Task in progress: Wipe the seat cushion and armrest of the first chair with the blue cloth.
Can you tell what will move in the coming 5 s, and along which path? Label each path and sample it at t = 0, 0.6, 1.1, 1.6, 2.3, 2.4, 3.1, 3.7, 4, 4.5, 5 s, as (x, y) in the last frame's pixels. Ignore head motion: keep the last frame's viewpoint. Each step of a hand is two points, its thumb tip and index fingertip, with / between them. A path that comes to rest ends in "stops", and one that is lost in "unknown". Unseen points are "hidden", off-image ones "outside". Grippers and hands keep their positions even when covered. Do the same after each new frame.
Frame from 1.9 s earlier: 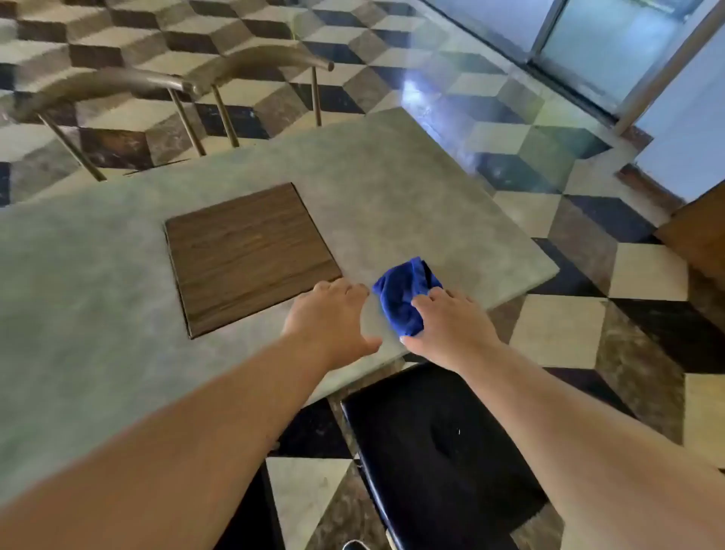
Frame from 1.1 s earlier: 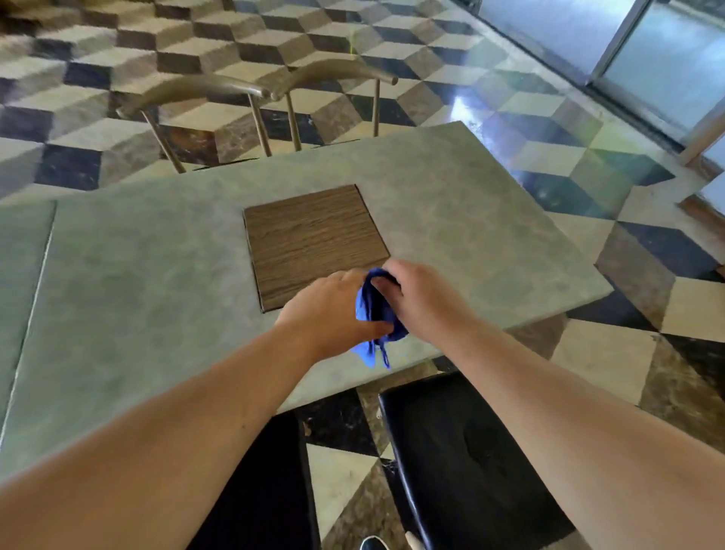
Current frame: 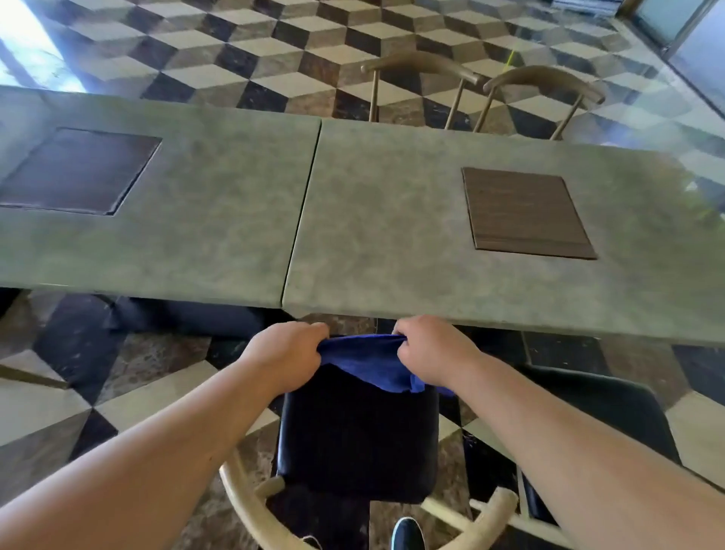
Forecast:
blue cloth: (369, 359) (330, 339) (317, 360) (300, 429) (320, 373) (321, 359) (343, 447) (352, 409) (359, 460) (374, 350) (386, 462)
left hand: (309, 350)/(311, 350) (298, 338)/(303, 328) (291, 383)/(293, 382) (301, 384)/(296, 382) (292, 384)/(293, 393) (291, 384)/(291, 393) (292, 384)/(283, 390) (293, 384)/(283, 389) (292, 385)/(282, 389) (321, 388)/(290, 375) (334, 391)/(298, 369)
right hand: (417, 344)/(399, 348) (357, 332)/(355, 334) (323, 364)/(315, 354) (304, 443)/(298, 438) (321, 383)/(316, 376) (323, 364)/(319, 359) (350, 448)/(347, 448) (358, 420)/(356, 416) (374, 461)/(369, 464) (386, 349)/(381, 348) (401, 465)/(397, 466)

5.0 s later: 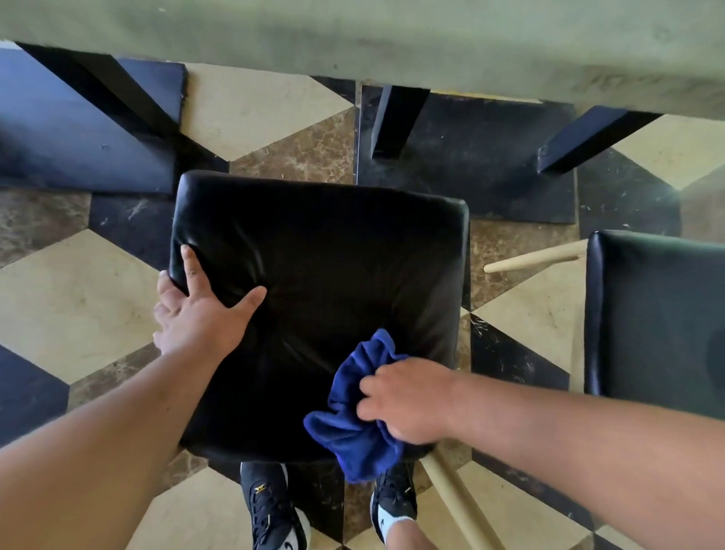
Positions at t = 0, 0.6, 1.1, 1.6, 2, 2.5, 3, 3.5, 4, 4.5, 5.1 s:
blue cloth: (360, 408) (398, 277) (410, 307) (416, 358) (392, 289) (181, 220) (208, 404) (151, 191) (197, 358) outside hidden
left hand: (262, 288)/(183, 249) (262, 289)/(184, 250) (347, 347)/(318, 292) (349, 345)/(318, 290) (290, 314)/(283, 285) (113, 254)/(155, 272) (98, 244)/(159, 275) (111, 263)/(158, 283) (125, 373)/(117, 380) outside outside
right hand: (387, 414)/(379, 415) (411, 295)/(405, 290) (425, 314)/(417, 313) (437, 380)/(436, 373) (403, 270)/(398, 263) (175, 213)/(166, 209) (196, 410)/(188, 409) (161, 166)/(147, 157) (177, 381)/(166, 381) (32, 541)/outside unknown

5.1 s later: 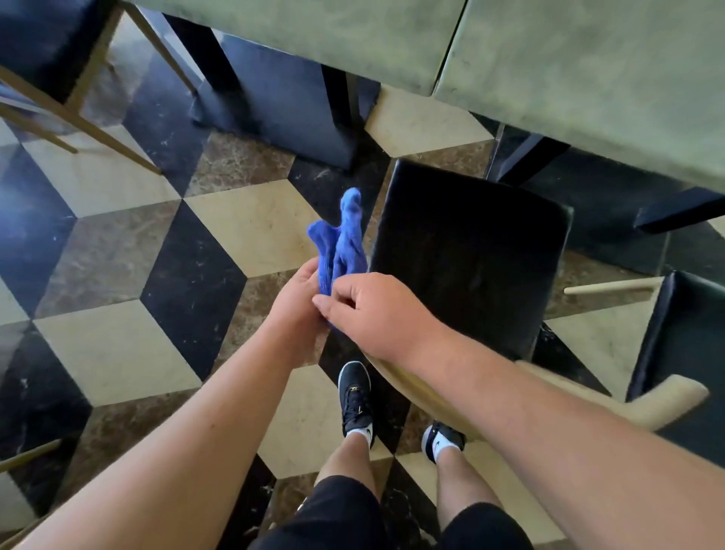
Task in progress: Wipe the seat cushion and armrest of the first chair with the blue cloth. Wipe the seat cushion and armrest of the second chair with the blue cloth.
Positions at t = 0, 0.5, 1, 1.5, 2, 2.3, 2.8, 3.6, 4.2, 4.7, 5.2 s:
blue cloth: (340, 244) (371, 316) (565, 435) (635, 377) (565, 367) (530, 378) (494, 357) outside outside outside outside
left hand: (342, 271)/(349, 262) (329, 254)/(349, 254) (445, 348)/(432, 315) (557, 448)/(586, 402) (524, 421)/(555, 382) (564, 419)/(511, 404) (482, 324)/(464, 315) outside outside outside outside
right hand: (320, 301)/(351, 318) (380, 377)/(380, 351) (578, 467)/(581, 450) (651, 391)/(655, 401) (597, 373)/(600, 380) (540, 379)/(551, 373) (505, 342)/(508, 344) outside outside outside outside

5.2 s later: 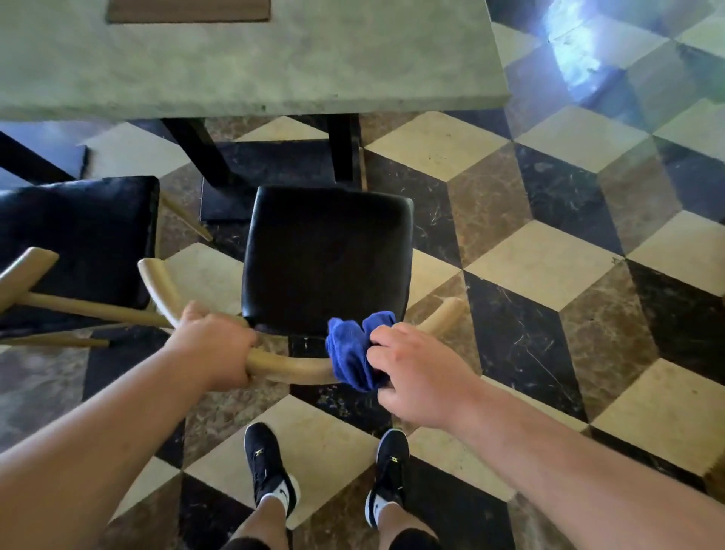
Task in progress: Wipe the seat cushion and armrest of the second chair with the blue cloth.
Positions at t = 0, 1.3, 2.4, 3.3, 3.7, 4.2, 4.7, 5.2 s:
blue cloth: (357, 349) (339, 336) (252, 264) (256, 253) (276, 241) (284, 218) (300, 267) (319, 199)
left hand: (252, 375)/(247, 360) (243, 277)/(227, 282) (207, 257)/(196, 268) (234, 236)/(244, 266) (256, 256)/(244, 255) (271, 265)/(261, 220) (281, 259)/(272, 217) (301, 242)/(273, 229)
right hand: (383, 382)/(382, 379) (327, 326)/(326, 329) (257, 255)/(249, 256) (248, 271)/(244, 268) (275, 249)/(272, 252) (290, 231)/(287, 230) (309, 278)/(304, 275) (329, 207)/(327, 205)

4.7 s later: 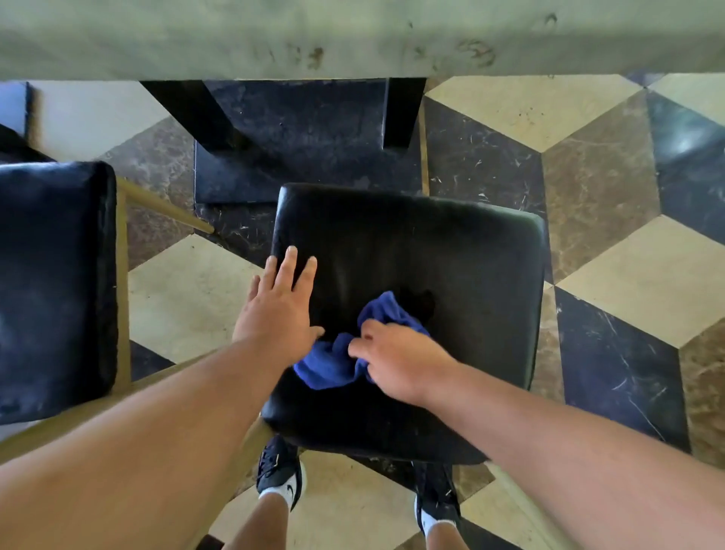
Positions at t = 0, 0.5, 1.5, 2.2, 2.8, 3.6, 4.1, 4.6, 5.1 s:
blue cloth: (353, 344) (385, 216) (426, 261) (457, 252) (451, 421) (495, 393) (295, 392) (281, 232) (434, 213)
left hand: (321, 322)/(306, 252) (355, 297)/(306, 267) (395, 323)/(309, 262) (392, 338)/(365, 285) (416, 350)/(392, 296) (422, 354)/(397, 297) (337, 294)/(347, 291) (252, 254)/(269, 268) (362, 325)/(363, 240)
right hand: (370, 365)/(362, 358) (403, 232)/(398, 227) (446, 282)/(441, 281) (480, 262)/(471, 260) (485, 436)/(476, 431) (531, 414)/(529, 417) (306, 391)/(300, 389) (278, 241)/(274, 233) (466, 210)/(454, 211)

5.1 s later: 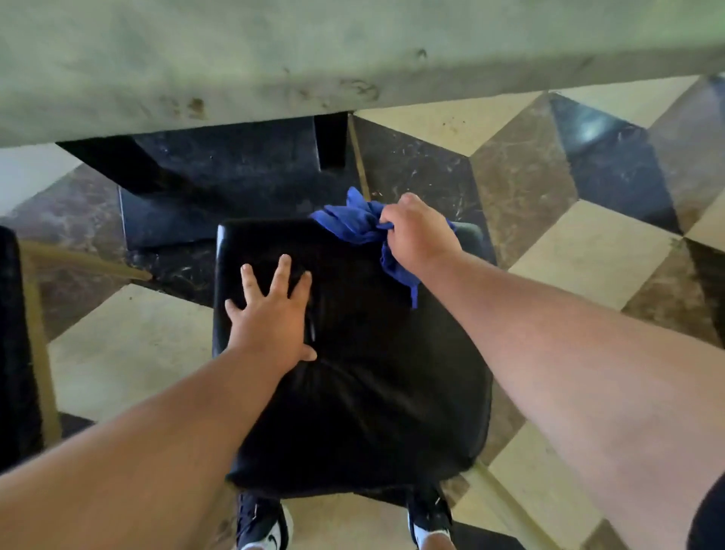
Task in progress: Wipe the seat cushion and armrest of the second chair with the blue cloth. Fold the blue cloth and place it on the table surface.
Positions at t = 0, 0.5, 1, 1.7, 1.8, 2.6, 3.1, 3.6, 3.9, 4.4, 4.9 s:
blue cloth: (372, 230) (441, 372) (347, 301) hidden hidden hidden hidden hidden hidden hidden outside
left hand: (317, 354)/(305, 268) (312, 357)/(300, 271) (323, 276)/(324, 318) unknown
right hand: (400, 224)/(390, 226) (447, 387)/(438, 366) (409, 306)/(375, 300) unknown

